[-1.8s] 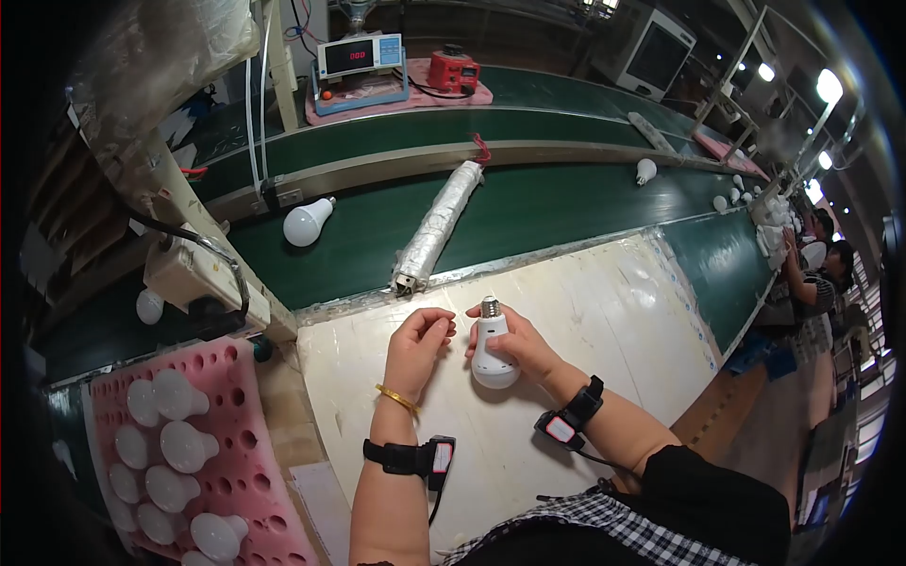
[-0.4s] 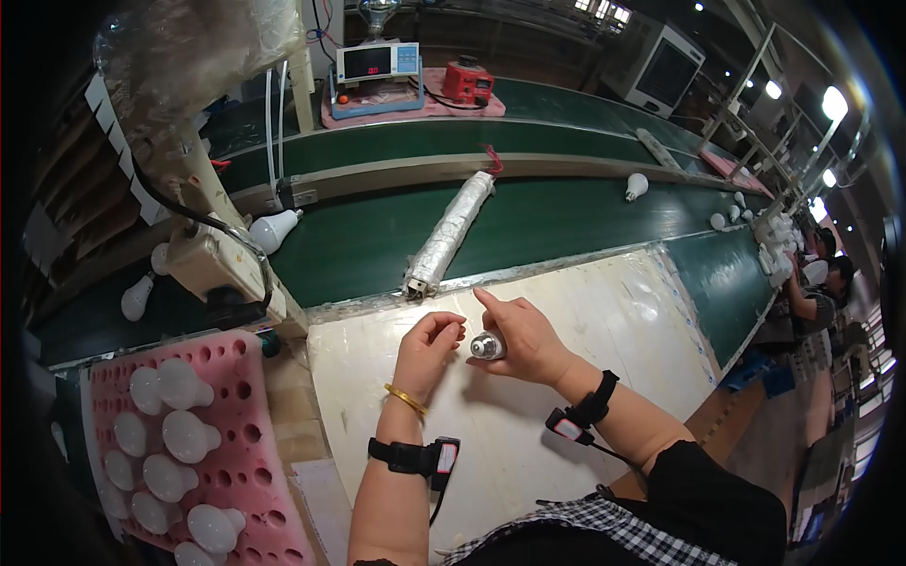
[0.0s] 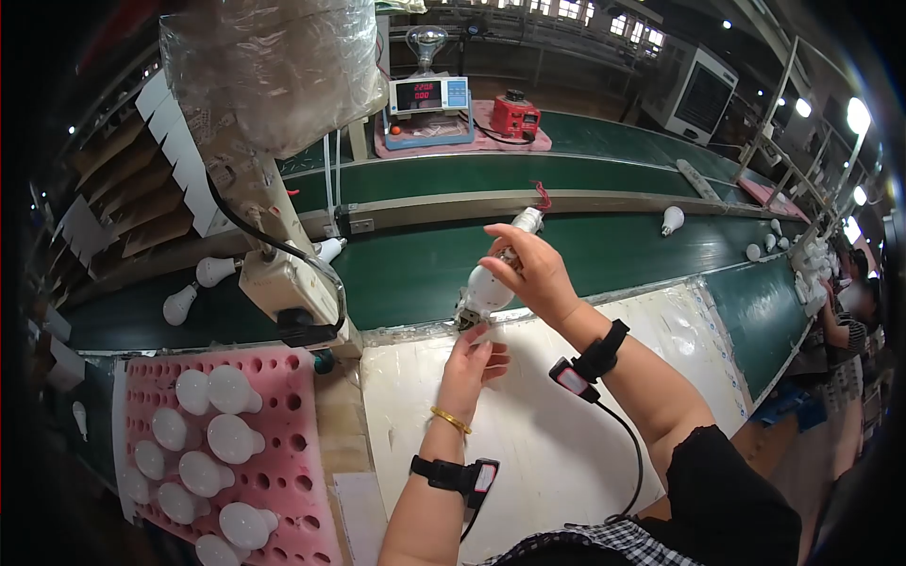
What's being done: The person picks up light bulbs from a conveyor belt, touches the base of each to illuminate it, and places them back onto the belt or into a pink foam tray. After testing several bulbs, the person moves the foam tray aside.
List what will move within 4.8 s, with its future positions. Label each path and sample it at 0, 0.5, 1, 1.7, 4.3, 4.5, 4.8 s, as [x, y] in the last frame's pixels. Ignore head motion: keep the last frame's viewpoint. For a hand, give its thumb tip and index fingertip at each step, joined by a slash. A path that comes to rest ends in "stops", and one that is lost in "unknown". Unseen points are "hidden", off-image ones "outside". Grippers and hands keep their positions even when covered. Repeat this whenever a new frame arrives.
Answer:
white light bulb: [486, 290] [491, 354] [151, 421] stops
left hand: [488, 343]/[490, 330] [462, 335]/[497, 330] stops
right hand: [489, 261]/[496, 233] [488, 373]/[474, 340] [498, 303]/[495, 252] [581, 346]/[572, 320] unknown

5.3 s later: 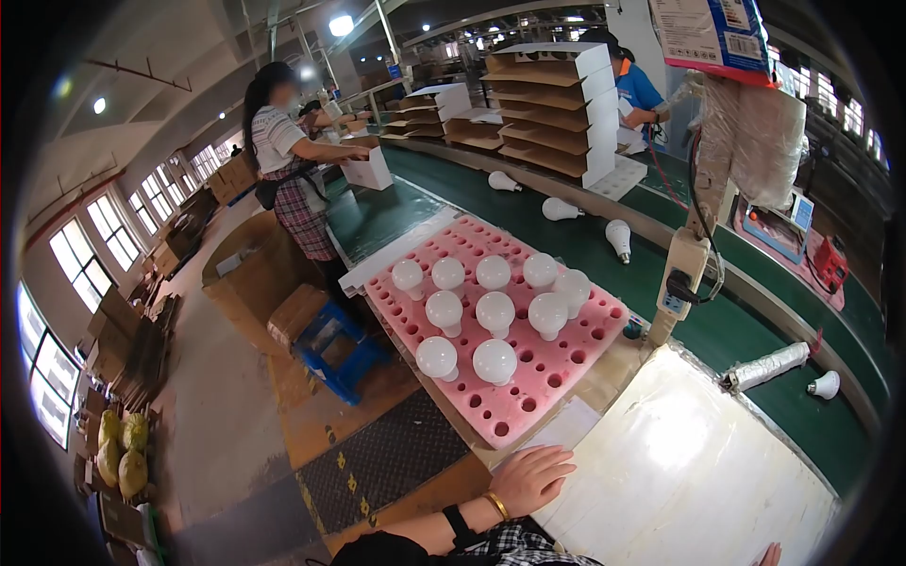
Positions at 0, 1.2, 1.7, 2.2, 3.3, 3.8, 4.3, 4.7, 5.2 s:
white light bulb: [824, 385] hidden [768, 459] [734, 488] [728, 363] [704, 287] stops
white light bulb: hidden hidden hidden hidden hidden [831, 453] [803, 433] [710, 470] [681, 491]

